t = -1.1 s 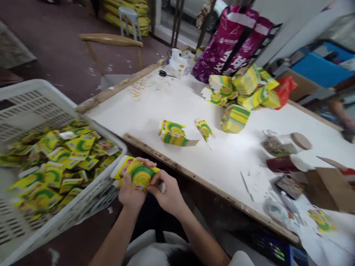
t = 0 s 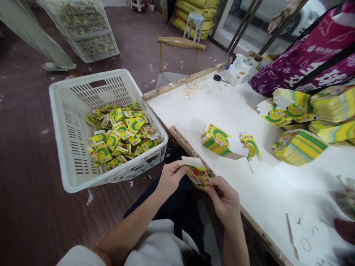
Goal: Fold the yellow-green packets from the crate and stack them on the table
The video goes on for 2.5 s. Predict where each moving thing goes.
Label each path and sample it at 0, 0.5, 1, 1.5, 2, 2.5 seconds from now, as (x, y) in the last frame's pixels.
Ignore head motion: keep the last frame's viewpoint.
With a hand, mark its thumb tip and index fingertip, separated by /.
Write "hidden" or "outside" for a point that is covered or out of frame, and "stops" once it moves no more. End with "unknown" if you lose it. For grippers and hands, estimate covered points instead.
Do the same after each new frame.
yellow-green carton packet: (197, 173) (201, 181) (206, 188) (199, 182) (199, 182) (150, 134)
left hand: (189, 166)/(193, 162) (206, 205)/(201, 176) (208, 204)/(205, 173) (194, 192)/(200, 168) (198, 196)/(199, 175) (163, 154)/(147, 136)
right hand: (210, 184)/(208, 184) (209, 189)/(224, 172) (206, 178)/(206, 165) (204, 184)/(206, 166) (205, 189)/(199, 182) (217, 179)/(226, 165)

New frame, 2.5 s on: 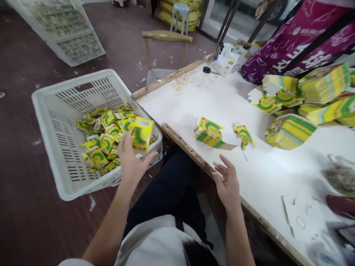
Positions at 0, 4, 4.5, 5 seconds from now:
right hand: (213, 172)/(220, 158) (197, 158)/(205, 159) (204, 160)/(206, 158) (220, 136)/(220, 133)

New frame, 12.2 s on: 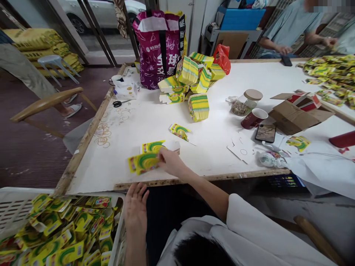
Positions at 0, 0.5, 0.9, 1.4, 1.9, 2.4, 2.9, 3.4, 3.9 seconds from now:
yellow-green carton packet: (145, 162) (117, 210) (127, 196) (140, 197) (144, 191) (145, 200) (74, 221) hidden hidden
yellow-green carton packet: (154, 147) (154, 147) (154, 147) (154, 147) (154, 147) (154, 147) (155, 148) (140, 170) (130, 193)
left hand: (133, 195)/(134, 185) (114, 209)/(123, 194) (123, 198)/(123, 198) (155, 197)/(136, 184) (158, 199)/(147, 186) (153, 207)/(144, 191) (79, 231)/(95, 210) (129, 201)/(131, 184) (122, 201)/(130, 194)
right hand: (157, 167)/(157, 162) (136, 233)/(135, 206) (138, 195)/(139, 191) (140, 193)/(141, 165) (143, 206)/(134, 180) (154, 202)/(147, 198) (158, 155)/(160, 147) (153, 173)/(153, 166) (141, 201)/(142, 192)

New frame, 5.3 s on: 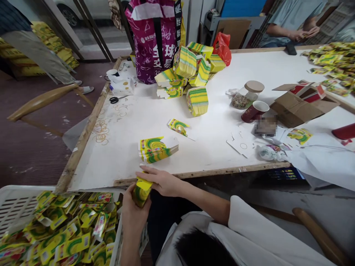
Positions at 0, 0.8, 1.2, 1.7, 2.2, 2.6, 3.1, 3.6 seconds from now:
yellow-green carton packet: (154, 144) (155, 143) (150, 148) (124, 205) (127, 193) (141, 195) (149, 193) (143, 196)
right hand: (148, 188)/(134, 179) (160, 147)/(163, 144) (159, 155)/(159, 149) (140, 213)/(144, 197) (136, 194)/(142, 189) (144, 194)/(135, 188) (146, 190)/(132, 189) (149, 192)/(131, 181)

